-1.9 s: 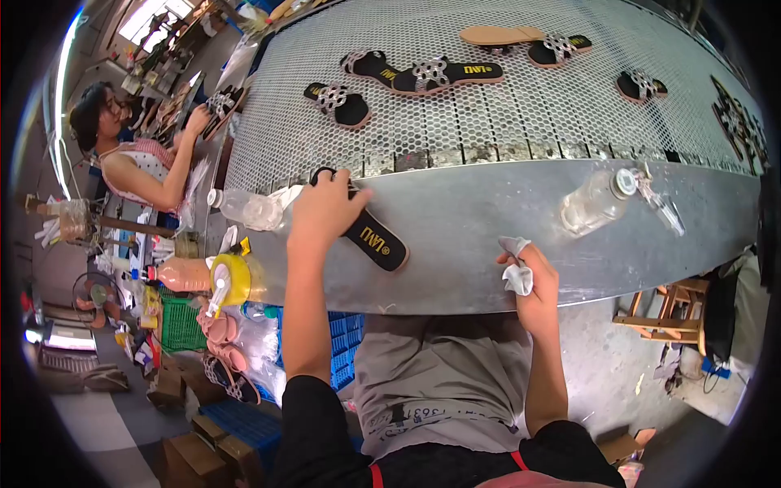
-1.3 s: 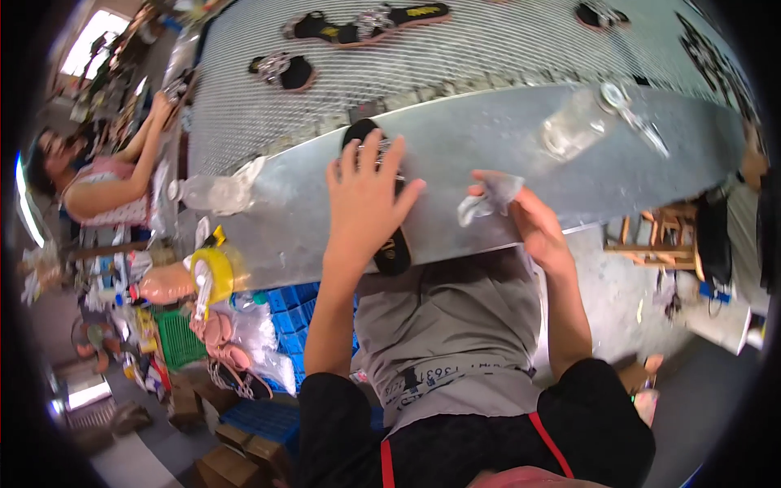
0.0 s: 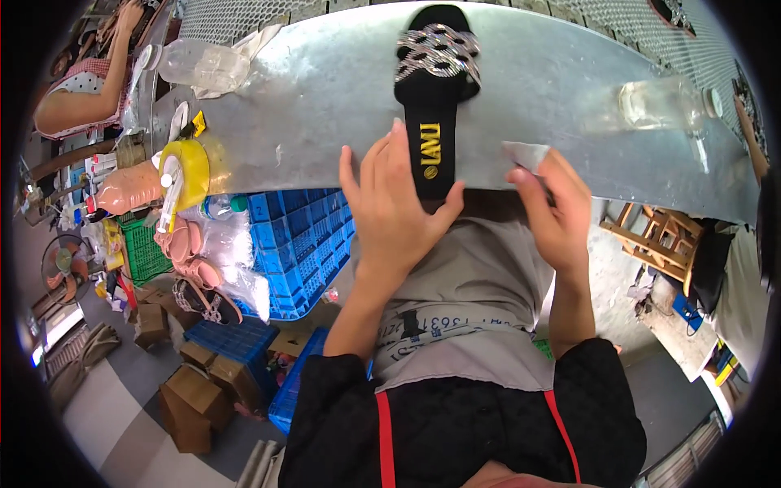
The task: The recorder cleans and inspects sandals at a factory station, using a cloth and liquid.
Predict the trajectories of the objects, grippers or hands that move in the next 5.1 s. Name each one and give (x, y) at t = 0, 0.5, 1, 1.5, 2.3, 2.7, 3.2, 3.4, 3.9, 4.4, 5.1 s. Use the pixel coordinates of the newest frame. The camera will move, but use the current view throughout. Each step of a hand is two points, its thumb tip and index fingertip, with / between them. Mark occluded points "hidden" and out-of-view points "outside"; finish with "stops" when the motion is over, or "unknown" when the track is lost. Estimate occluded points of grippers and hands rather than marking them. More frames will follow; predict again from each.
black sandal with rhinestone strap: (433, 104) (517, 90) (526, 115) (509, 157) (502, 151) (502, 156) (504, 149) (523, 147) stops
small grey cloth: (526, 160) (602, 173) (555, 68) (520, 94) (509, 80) (516, 90) (556, 114) (603, 167) (615, 231) (617, 231) (602, 241)
left hand: (452, 186)/(399, 124) (462, 28)/outside (528, 100)/(503, 10) (501, 147)/(509, 46) (501, 143)/(510, 44) (502, 142)/(509, 44) (505, 134)/(510, 42) (539, 116)/(558, 72) (614, 203)/(615, 200) (619, 183)/(618, 182) (632, 188)/(633, 155)
right hand: (517, 175)/(515, 157) (593, 175)/(591, 157) (569, 102)/(560, 75) (539, 136)/(525, 101) (540, 132)/(524, 100) (541, 135)/(525, 105) (572, 151)/(556, 126) (594, 195)/(593, 174) (616, 246)/(604, 237) (622, 229)/(616, 218) (629, 225)/(616, 221)

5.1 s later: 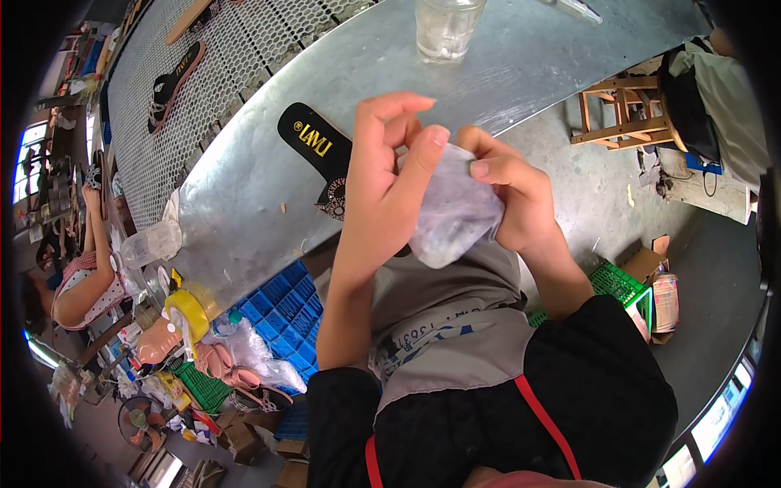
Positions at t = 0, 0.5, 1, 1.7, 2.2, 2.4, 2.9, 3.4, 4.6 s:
black sandal with rhinestone strap: (339, 167) (339, 167) (339, 167) (339, 167) (339, 167) (339, 167) (339, 167) (339, 167) (379, 171)
small grey cloth: (450, 207) (494, 171) (553, 145) (566, 171) (534, 208) (529, 207) (576, 163) (541, 198) (338, 110)
clear plastic bottle with white cap: (448, 21) (448, 21) (448, 21) (510, 227) (502, 258) (499, 257) (548, 203) (492, 69) (492, 69)
left hand: (441, 136)/(423, 103) (469, 114)/(445, 91) (455, 39)/outside (523, 274)/(511, 203) (519, 272)/(507, 240) (515, 265)/(504, 240) (548, 237)/(525, 149) (515, 105)/(434, 43) (300, 91)/(298, 68)
right hand: (480, 167)/(469, 172) (523, 118)/(486, 103) (600, 103)/(578, 96) (572, 179)/(559, 158) (537, 209)/(524, 190) (533, 208)/(520, 191) (575, 177)/(568, 157) (544, 174)/(535, 158) (379, 126)/(342, 117)

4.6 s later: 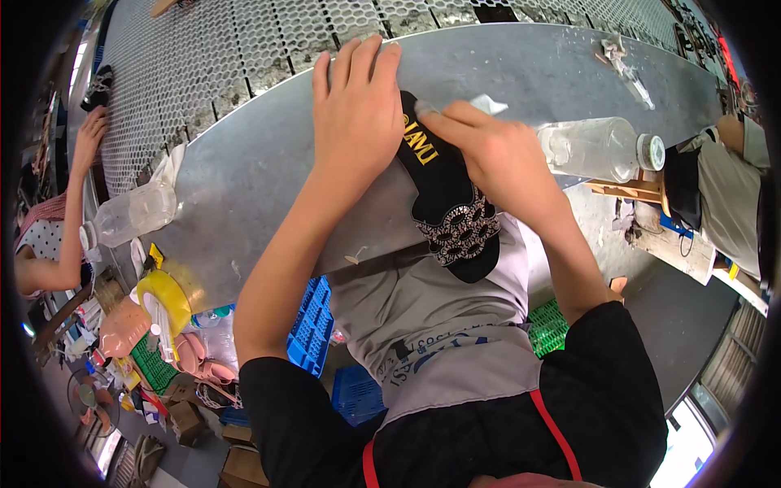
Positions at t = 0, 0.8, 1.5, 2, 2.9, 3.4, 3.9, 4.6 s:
left hand: (387, 74)/(393, 47) (398, 81)/(407, 50) (396, 76)/(403, 50) (394, 72)/(409, 45) (396, 73)/(409, 47) (397, 81)/(401, 54) (398, 74)/(411, 47) (396, 79)/(408, 50)
right hand: (468, 145)/(433, 122) (475, 145)/(438, 119) (474, 144)/(436, 119) (476, 141)/(437, 119) (449, 111)/(440, 103) (455, 118)/(443, 109) (457, 116)/(443, 107) (455, 123)/(441, 113)

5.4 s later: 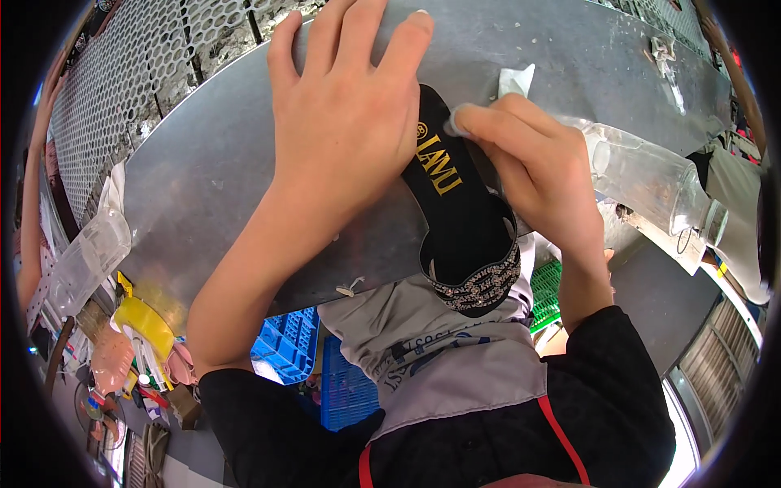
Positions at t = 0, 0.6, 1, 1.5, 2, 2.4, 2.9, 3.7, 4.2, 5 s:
small grey cloth: (459, 123) (513, 105) (485, 113) (525, 92) (469, 108) (478, 115) (480, 94) (491, 102) (487, 106) (458, 103)
left hand: (399, 63)/(426, 20) (398, 66)/(426, 22) (420, 55)/(423, 20) (399, 74)/(412, 24) (398, 73)/(413, 21) (415, 72)/(431, 18) (415, 66)/(427, 17) (399, 73)/(409, 27) (397, 71)/(408, 27) (398, 68)/(411, 20)
right hand: (477, 138)/(464, 121) (495, 132)/(492, 110) (471, 124)/(468, 96) (499, 96)/(499, 63) (473, 121)/(456, 93) (475, 123)/(457, 99) (472, 112)/(460, 75) (483, 117)/(473, 78) (468, 114)/(467, 76) (461, 109)/(453, 80)

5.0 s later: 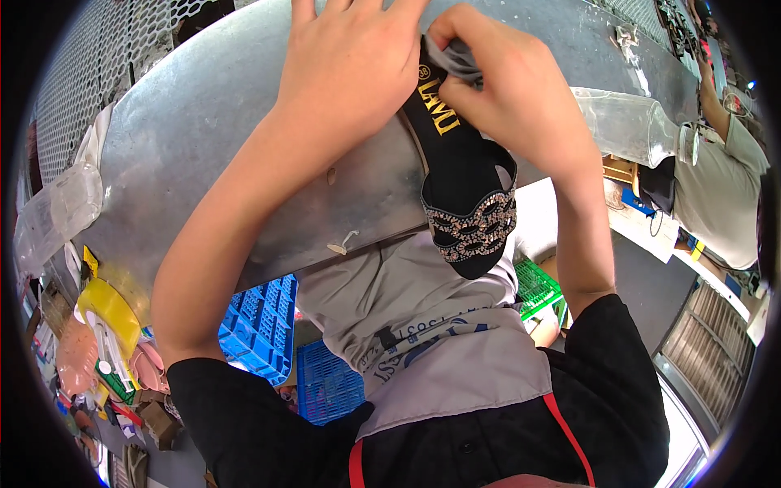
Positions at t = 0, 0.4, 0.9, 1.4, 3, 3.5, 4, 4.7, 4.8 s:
black sandal with rhinestone strap: (459, 156) (453, 158) (452, 160) (446, 159) stops
small grey cloth: (454, 60) (496, 66) (454, 65) (455, 76) (449, 66) (451, 68) (459, 79) (445, 68) (456, 81)
right hand: (455, 67)/(451, 38) (487, 76)/(486, 51) (484, 104)/(458, 76) (492, 115)/(461, 84) (493, 119)/(454, 81) (500, 122)/(461, 83) (500, 127)/(461, 88) (495, 117)/(453, 76) (496, 125)/(458, 83)

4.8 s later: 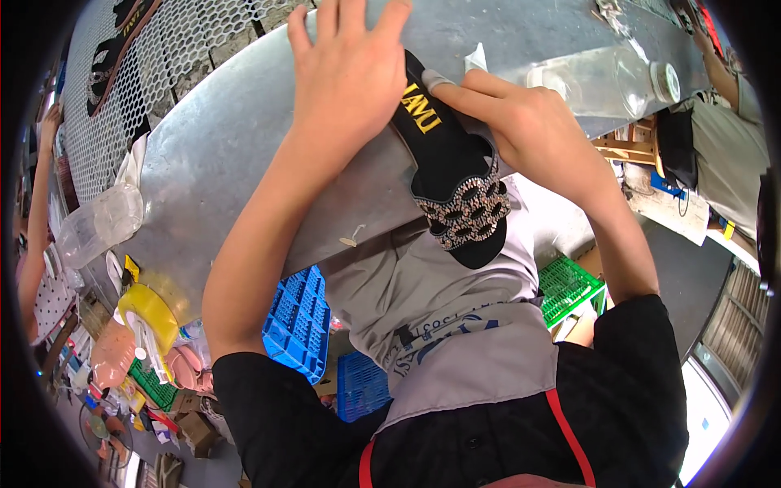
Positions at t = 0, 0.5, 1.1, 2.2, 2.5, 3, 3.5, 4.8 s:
black sandal with rhinestone strap: (445, 157) (450, 152) (433, 153) (423, 148) stops
small grey cloth: (436, 82) (431, 73) (425, 76) (530, 299) (512, 255) (514, 288) (476, 289) (514, 239)
left hand: (383, 39)/(406, 4) (387, 41)/(399, 1) (373, 37)/(394, 5) (531, 299)/(537, 268) (512, 274)/(509, 255) (489, 289)/(461, 273) (410, 229)/(403, 229) (169, 100)/(196, 70)
right hand: (481, 116)/(436, 83) (484, 113)/(437, 82) (471, 108)/(428, 81) (523, 308)/(521, 296) (518, 286)/(516, 270) (546, 288)/(532, 269) (519, 291)/(473, 269) (510, 228)/(499, 220)

